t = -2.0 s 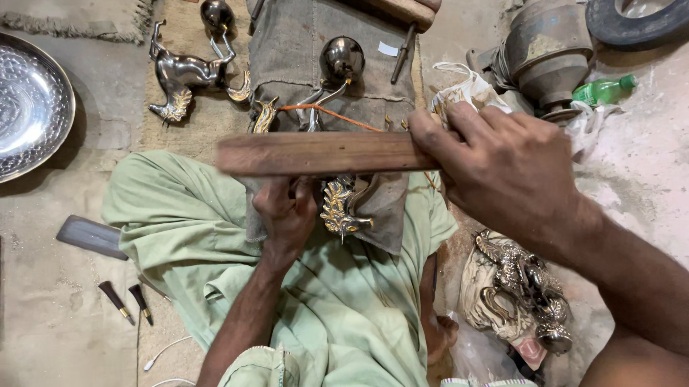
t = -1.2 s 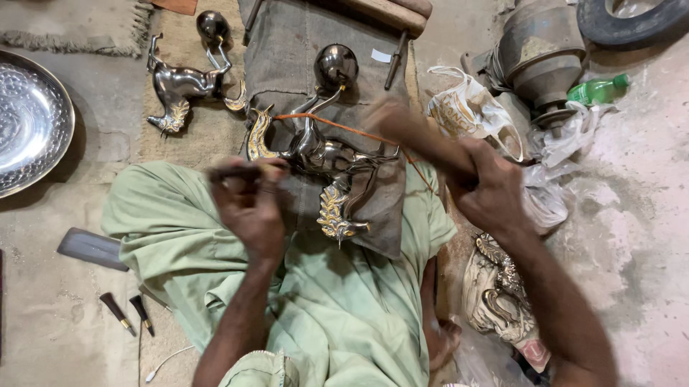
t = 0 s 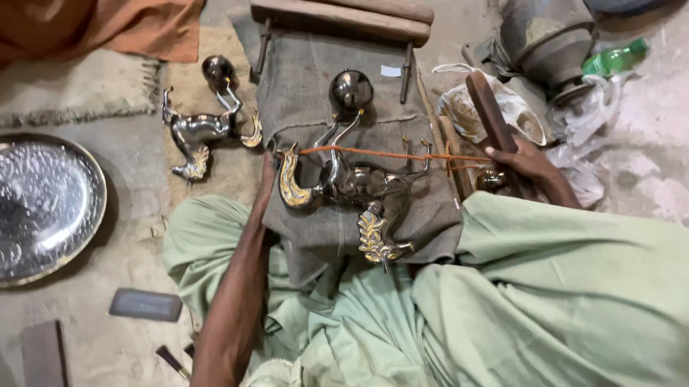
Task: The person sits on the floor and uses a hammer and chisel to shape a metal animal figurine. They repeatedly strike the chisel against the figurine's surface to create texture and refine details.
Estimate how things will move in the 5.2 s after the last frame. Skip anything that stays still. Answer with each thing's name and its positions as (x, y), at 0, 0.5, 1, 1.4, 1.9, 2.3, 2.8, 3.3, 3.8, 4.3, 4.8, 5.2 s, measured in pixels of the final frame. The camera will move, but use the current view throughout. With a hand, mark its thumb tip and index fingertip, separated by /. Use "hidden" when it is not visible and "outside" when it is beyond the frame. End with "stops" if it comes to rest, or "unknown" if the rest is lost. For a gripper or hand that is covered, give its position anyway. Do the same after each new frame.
wooden mallet stick: (500, 134) (550, 66) (599, 71) (600, 29) (571, 38) (473, 84) (437, 131) (397, 84) (389, 80) (380, 81) (436, 102) (462, 123)
dark chisel with brass band: hidden hidden hidden hidden (240, 154) (244, 206) (297, 171) (317, 180) (313, 178) (311, 178) (333, 165) (348, 171)
left hand: (299, 134)/(314, 127) (289, 148)/(296, 140) (282, 95)/(282, 90) (307, 159)/(307, 152) (260, 128)/(249, 123) (268, 213)/(248, 192) (320, 186)/(296, 153) (321, 184)/(303, 158) (326, 183)/(298, 164) (328, 184)/(301, 164) (328, 183)/(323, 148) (320, 189)/(348, 151)
right hand: (467, 140)/(473, 130) (520, 99)/(530, 86) (573, 95)/(577, 86) (567, 77)/(570, 76) (544, 94)/(554, 75) (482, 143)/(493, 89) (471, 138)/(453, 92) (448, 71)/(421, 50) (445, 60)/(415, 44) (443, 70)/(407, 40) (480, 97)/(478, 71) (492, 119)/(492, 97)

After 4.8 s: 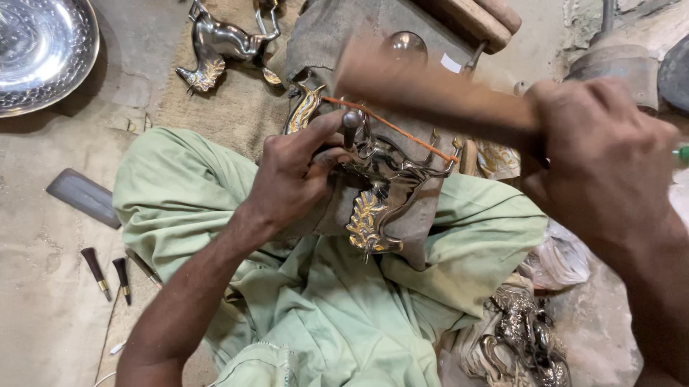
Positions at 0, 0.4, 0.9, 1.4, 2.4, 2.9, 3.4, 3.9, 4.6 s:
wooden mallet stick: (484, 113) (499, 147) (487, 172) (486, 134) (419, 123) (403, 106) (452, 112) (477, 111) (483, 164)
dark chisel with brass band: (350, 133) (363, 147) (363, 154) hidden hidden (321, 153) (324, 144) (328, 135) (381, 154)
left hand: (336, 150)/(348, 109) (325, 153)/(372, 124) (333, 158)/(367, 141) (327, 155)/(350, 125) (327, 158)/(303, 134) (334, 157)/(308, 141) (334, 157)/(317, 139) (337, 146)/(322, 121) (331, 157)/(382, 136)
right hand: (532, 126)/(544, 97) (530, 156)/(544, 132) (521, 162)/(523, 136) (515, 140)/(523, 93) (497, 123)/(471, 68) (495, 118)/(453, 59) (518, 109)/(540, 98) (541, 123)/(553, 104) (513, 163)/(519, 155)

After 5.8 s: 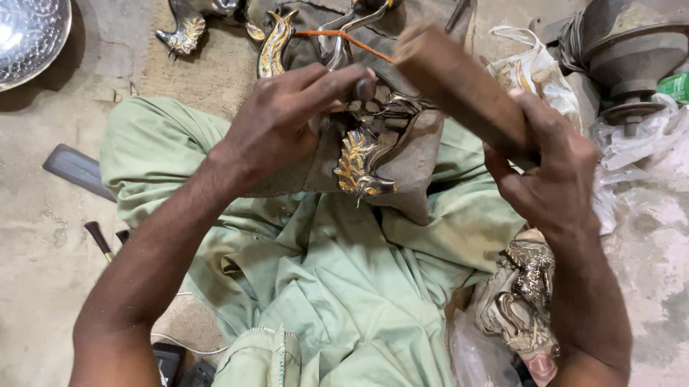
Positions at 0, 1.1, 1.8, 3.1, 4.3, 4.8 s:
wooden mallet stick: (482, 102) (474, 122) (459, 128) (470, 157) (491, 106) (452, 171)
dark chisel with brass band: (363, 95) hidden hidden (342, 116) (303, 75) (317, 123)
left hand: (326, 102)/(362, 70) (319, 121)/(310, 94) (330, 130)/(299, 96) (311, 123)/(347, 92) (319, 102)/(315, 71) (319, 130)/(328, 99)
right hand: (489, 141)/(525, 96) (511, 126)/(495, 82) (488, 130)/(430, 67) (499, 155)/(514, 123) (475, 141)/(519, 110) (495, 151)/(488, 126)

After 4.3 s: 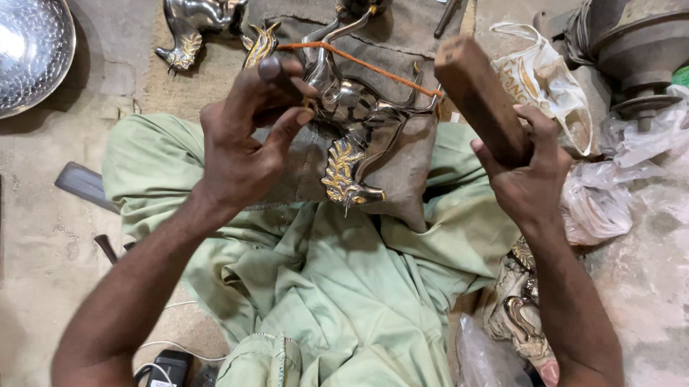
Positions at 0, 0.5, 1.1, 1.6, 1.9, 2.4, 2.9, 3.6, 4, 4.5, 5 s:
wooden mallet stick: (490, 108) (443, 179) (432, 192) (446, 173) (413, 206) (457, 158) (436, 123) (449, 74) (391, 72) (468, 95) (482, 138)
dark chisel with brass band: (291, 88) (309, 134) (290, 150) (290, 141) (291, 142) hidden hidden hidden hidden hidden (365, 123)
left hand: (309, 113)/(301, 83) (313, 140)/(318, 109) (306, 140)/(308, 116) (313, 148)/(302, 130) (315, 133)/(300, 121) (316, 149)/(314, 118) (298, 137)/(268, 99) (304, 140)/(287, 125) (311, 135)/(294, 114) (306, 135)/(314, 103) (309, 133)/(362, 98)
right hand: (474, 144)/(519, 111) (489, 157)/(476, 133) (481, 166)/(443, 138) (507, 163)/(451, 133) (478, 174)/(430, 143) (504, 161)/(464, 112) (481, 134)/(459, 68) (459, 60)/(425, 6) (499, 61)/(473, 26) (491, 99)/(491, 61) (490, 148)/(503, 114)

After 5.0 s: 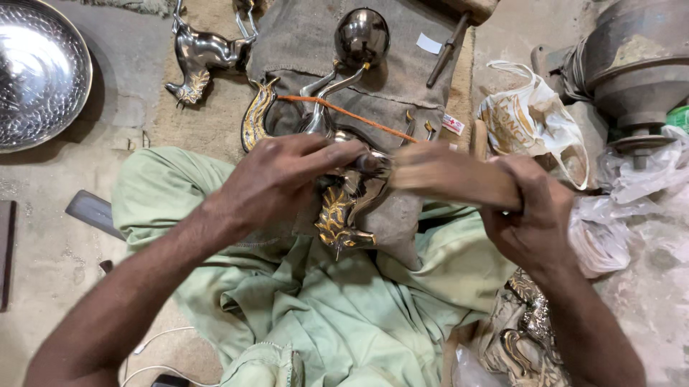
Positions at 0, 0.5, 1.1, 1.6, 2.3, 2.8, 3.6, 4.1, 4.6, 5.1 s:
wooden mallet stick: (474, 181) (450, 200) (471, 120) (407, 69) (402, 62) (341, 57) (469, 130) (498, 197) (473, 193) (458, 105)
dark chisel with brass band: (361, 163) (376, 172) (295, 127) (306, 152) (307, 158) (300, 150) (343, 164) (372, 174) (380, 207) (312, 156)
left hand: (307, 171)/(358, 142) (322, 173)/(393, 164) (316, 155)/(309, 117) (317, 163)/(299, 133) (320, 160)/(285, 143) (323, 159)/(284, 138) (316, 167)/(330, 143) (327, 178)/(378, 157) (331, 189)/(382, 187) (330, 167)/(302, 134)
right hand: (482, 189)/(493, 161) (451, 184)/(486, 172) (456, 158)/(496, 131) (485, 77)/(476, 43) (435, 43)/(431, 10) (415, 28)/outside (517, 121)/(518, 100) (502, 175)/(514, 163) (496, 170)/(502, 163) (500, 98)/(491, 66)

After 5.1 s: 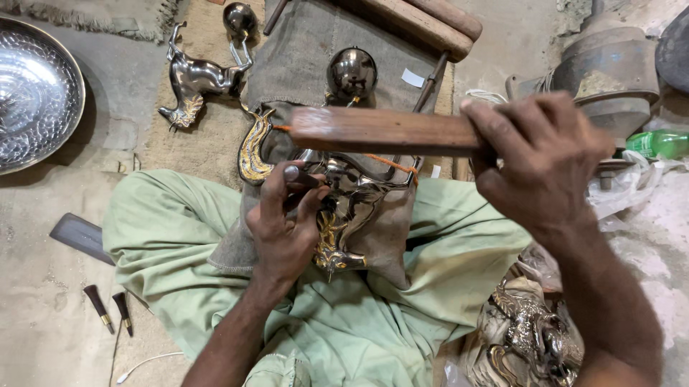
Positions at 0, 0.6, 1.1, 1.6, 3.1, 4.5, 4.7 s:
wooden mallet stick: (441, 134) (452, 122) (412, 111) (425, 100) (436, 272) hidden hidden
dark chisel with brass band: (305, 180) (315, 186) (307, 176) (254, 147) (383, 193) (389, 192) (390, 194)
metal horse figurine with ball: (339, 177) (339, 177) (339, 177) (339, 177) (322, 168) (333, 195) (333, 196)
left hand: (322, 190)/(296, 160) (319, 185)/(305, 169) (319, 189)/(301, 163) (277, 164)/(240, 125) (260, 162)/(257, 158) (277, 222)/(276, 219) (277, 222)/(276, 219)
right hand: (479, 128)/(470, 100) (492, 100)/(489, 92) (481, 112)/(466, 82) (468, 119)/(468, 89) (350, 188)/(364, 181) (349, 201)/(361, 194) (351, 202)/(361, 196)

